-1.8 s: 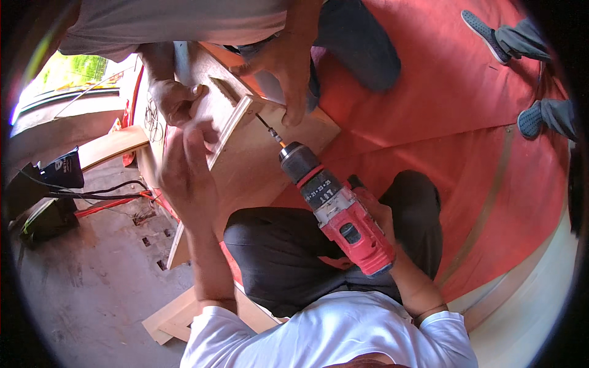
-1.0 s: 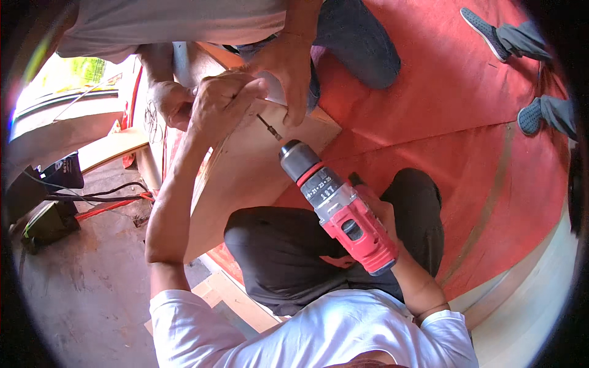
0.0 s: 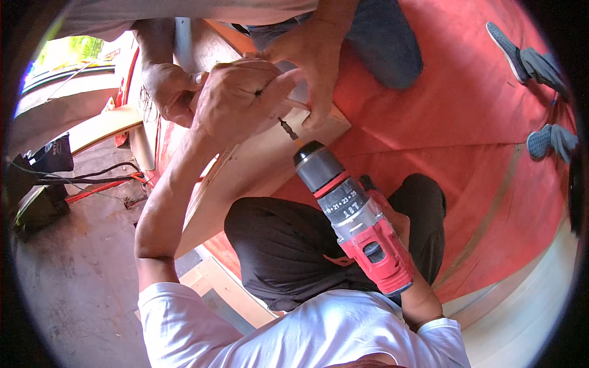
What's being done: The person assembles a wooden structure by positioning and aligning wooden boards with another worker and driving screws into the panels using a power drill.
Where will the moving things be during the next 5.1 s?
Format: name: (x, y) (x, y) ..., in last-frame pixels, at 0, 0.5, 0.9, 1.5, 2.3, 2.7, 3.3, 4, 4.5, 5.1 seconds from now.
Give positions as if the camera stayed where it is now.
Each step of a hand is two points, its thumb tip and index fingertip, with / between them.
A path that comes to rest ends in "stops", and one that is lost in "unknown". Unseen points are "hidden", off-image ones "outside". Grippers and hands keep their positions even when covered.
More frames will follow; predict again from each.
red cordless drill: (361, 224) (362, 228) (368, 233) (395, 225) (451, 217) (444, 215) (448, 250) (496, 298) (509, 302) (510, 279)
left hand: (295, 77)/(280, 85) (297, 81)/(279, 90) (303, 82)/(272, 97) (277, 106)/(265, 75) (239, 135)/(235, 133) (234, 121)/(238, 101) (253, 101)/(268, 104) (280, 123)/(287, 123) (271, 133)/(277, 127) (282, 145)/(277, 141)
right hand: (364, 214)/(361, 196) (362, 224)/(360, 210) (358, 225)/(362, 211) (375, 246)/(380, 224) (425, 236)/(428, 204) (421, 235)/(421, 205) (419, 275)/(416, 235) (447, 364)/(466, 319) (476, 361)/(488, 337) (496, 328)/(506, 311)

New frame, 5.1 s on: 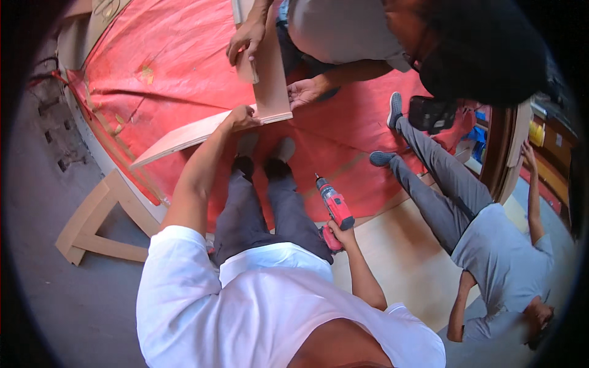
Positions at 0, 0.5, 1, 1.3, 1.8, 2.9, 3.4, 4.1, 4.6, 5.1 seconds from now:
red cordless drill: (334, 207) (333, 216) (328, 228) (323, 236) (320, 234) (308, 215) (288, 192) (295, 205) (327, 210) (351, 217)
left hand: (262, 123)/(254, 116) (252, 174)/(250, 163) (272, 125)/(279, 114) (273, 117)/(274, 112) (269, 113)/(270, 110) (246, 130)/(247, 123) (257, 144)/(262, 153) (271, 163)/(275, 168) (317, 185)/(316, 188) (348, 186)/(344, 191)
right hand: (329, 223)/(333, 220) (329, 225)/(332, 226) (324, 239)/(327, 237) (317, 244)/(320, 243) (315, 243)/(317, 241) (302, 228)/(312, 220) (281, 208)/(289, 197) (282, 217)/(288, 204) (316, 221)/(313, 217) (338, 224)/(337, 223)

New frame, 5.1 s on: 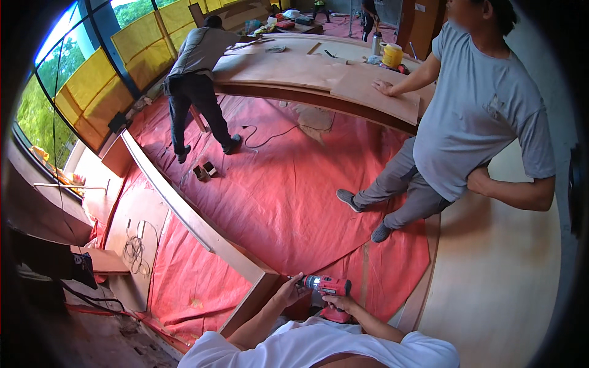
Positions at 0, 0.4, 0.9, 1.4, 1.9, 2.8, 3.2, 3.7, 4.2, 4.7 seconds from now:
red cordless drill: (329, 287) (333, 287) (324, 291) (323, 302) (324, 304) (409, 348) (403, 341) (407, 342) (404, 345) (403, 347)
left hand: (301, 274)/(307, 278) (304, 273)/(310, 278) (296, 279)/(301, 282) (303, 288)/(306, 290) (307, 306)/(308, 308) (292, 355)/(286, 354) (293, 360)/(287, 358) stops
right hand: (323, 298)/(325, 298) (327, 298)/(327, 297) (320, 305)/(319, 304) (317, 309)/(316, 308) (324, 310)/(322, 310) (407, 358)/(407, 358) (400, 352)/(399, 352) (407, 353)/(406, 351) (403, 356)/(403, 354) (400, 357)/(400, 354)

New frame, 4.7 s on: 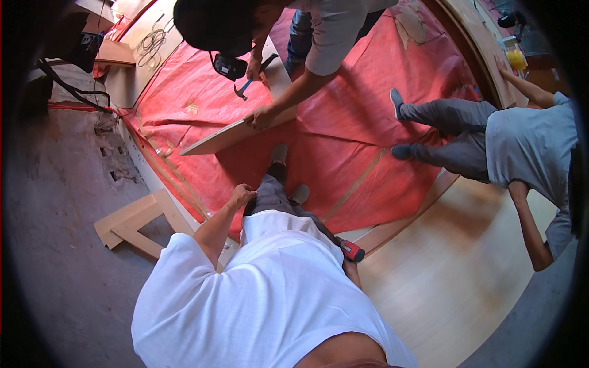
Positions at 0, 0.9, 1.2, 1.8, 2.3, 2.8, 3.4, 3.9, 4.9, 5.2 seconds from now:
red cordless drill: (351, 250) (338, 259) (331, 255) (335, 233) (332, 232) (397, 191) (395, 144) (408, 141) (352, 165) (326, 161)
dark screw: hidden hidden hidden hidden hidden hidden (389, 116) (377, 116) (325, 119) (315, 119)
left hand: (256, 194)/(250, 189) (279, 125)/(280, 118) (290, 104)/(298, 93) (301, 110)/(305, 105) (296, 109)/(296, 107) (306, 129)/(305, 128) (388, 117)/(388, 117) (399, 102)/(400, 105) (328, 118)/(331, 120) (314, 117)/(317, 119)
right hand: (342, 259)/(343, 257) (328, 268)/(329, 267) (322, 264)/(324, 263) (327, 243)/(329, 243) (324, 241)/(326, 243) (387, 189)/(389, 190) (391, 143)/(390, 143) (402, 140)/(399, 138) (344, 175)/(343, 171) (319, 168)/(320, 162)

